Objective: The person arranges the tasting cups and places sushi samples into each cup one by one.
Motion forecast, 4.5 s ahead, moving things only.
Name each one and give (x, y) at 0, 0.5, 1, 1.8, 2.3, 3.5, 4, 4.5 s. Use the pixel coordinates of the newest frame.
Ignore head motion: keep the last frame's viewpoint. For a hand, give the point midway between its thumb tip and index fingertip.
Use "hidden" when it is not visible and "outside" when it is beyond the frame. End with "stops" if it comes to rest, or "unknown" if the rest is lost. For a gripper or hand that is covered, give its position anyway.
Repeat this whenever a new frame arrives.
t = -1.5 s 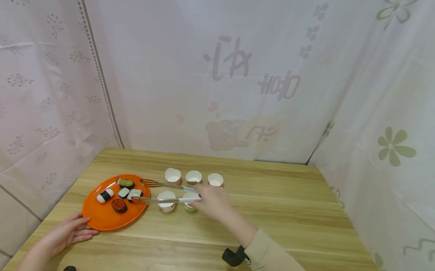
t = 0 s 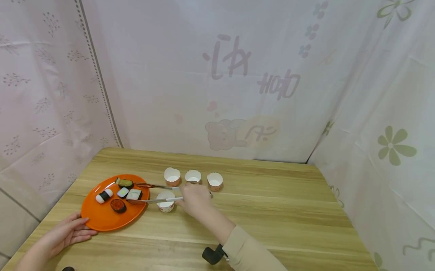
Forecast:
metal tongs with white handles: (160, 193) (159, 194) (158, 195) (157, 194) (160, 193) (182, 182) (190, 180) (195, 178)
large white square sushi: (134, 196) (134, 196) (135, 195) (131, 193) (133, 191) (155, 175) (164, 173) (171, 171)
right hand: (188, 199) (186, 200) (187, 201) (184, 198) (186, 197) (206, 188) (213, 187) (219, 185)

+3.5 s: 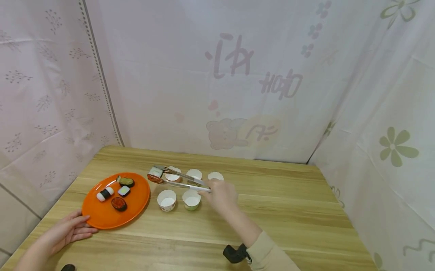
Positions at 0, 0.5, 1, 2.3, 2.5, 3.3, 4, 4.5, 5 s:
metal tongs with white handles: (184, 181) (191, 179) (197, 177) (196, 178) (196, 178) (196, 178) (196, 177) (193, 176) (190, 178)
large white square sushi: (156, 174) (165, 171) (172, 170) (174, 172) (173, 172) (174, 172) (174, 176) stops
right hand: (207, 187) (214, 186) (220, 184) (221, 186) (221, 186) (220, 185) (220, 184) (218, 185) (215, 185)

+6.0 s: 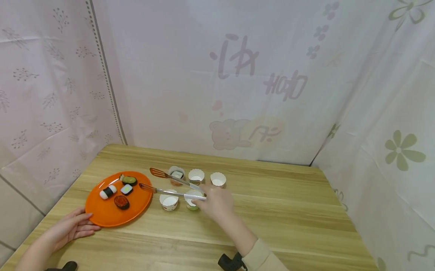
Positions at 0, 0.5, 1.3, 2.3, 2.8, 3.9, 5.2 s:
metal tongs with white handles: (177, 187) (170, 192) (161, 201) (154, 209) (151, 211) stops
right hand: (202, 194) (197, 200) (190, 208) (181, 217) (177, 217) stops

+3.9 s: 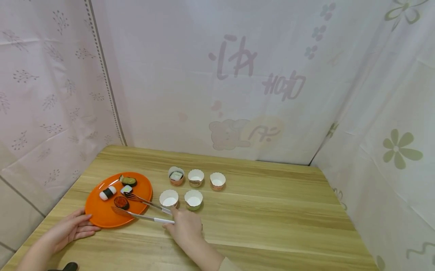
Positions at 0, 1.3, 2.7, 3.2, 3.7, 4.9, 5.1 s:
metal tongs with white handles: (150, 210) (150, 210) (157, 205) (162, 202) (171, 199) (195, 190) (200, 189)
red roe sushi: (121, 203) (122, 203) (127, 197) (134, 194) (142, 189) (169, 177) (174, 174)
right hand: (173, 216) (174, 216) (182, 214) (188, 212) (196, 209) (219, 203) (223, 202)

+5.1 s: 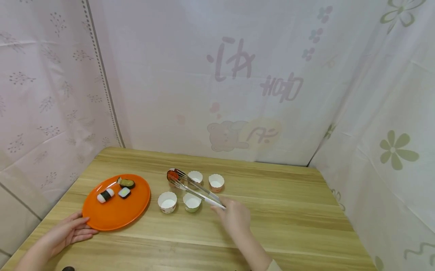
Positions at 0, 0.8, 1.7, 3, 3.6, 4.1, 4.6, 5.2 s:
metal tongs with white handles: (198, 190) (211, 187) (217, 187) (217, 188) (218, 188) (217, 187) (212, 187) (206, 186)
red roe sushi: (173, 176) (186, 172) (194, 171) (195, 174) (195, 180) stops
right hand: (222, 203) (232, 200) (239, 200) (241, 201) (241, 201) (240, 200) (235, 200) (230, 199)

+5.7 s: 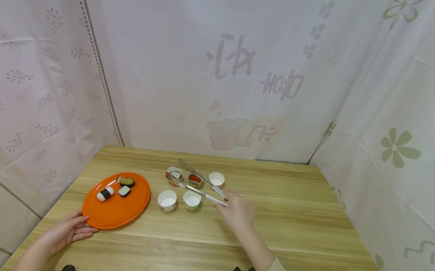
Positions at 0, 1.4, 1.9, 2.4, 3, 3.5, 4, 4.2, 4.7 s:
metal tongs with white handles: (199, 184) (177, 193) (167, 195) (158, 196) (152, 198) (150, 198) (148, 199) stops
right hand: (225, 197) (199, 201) (192, 204) (185, 205) (180, 206) (176, 207) (173, 209) stops

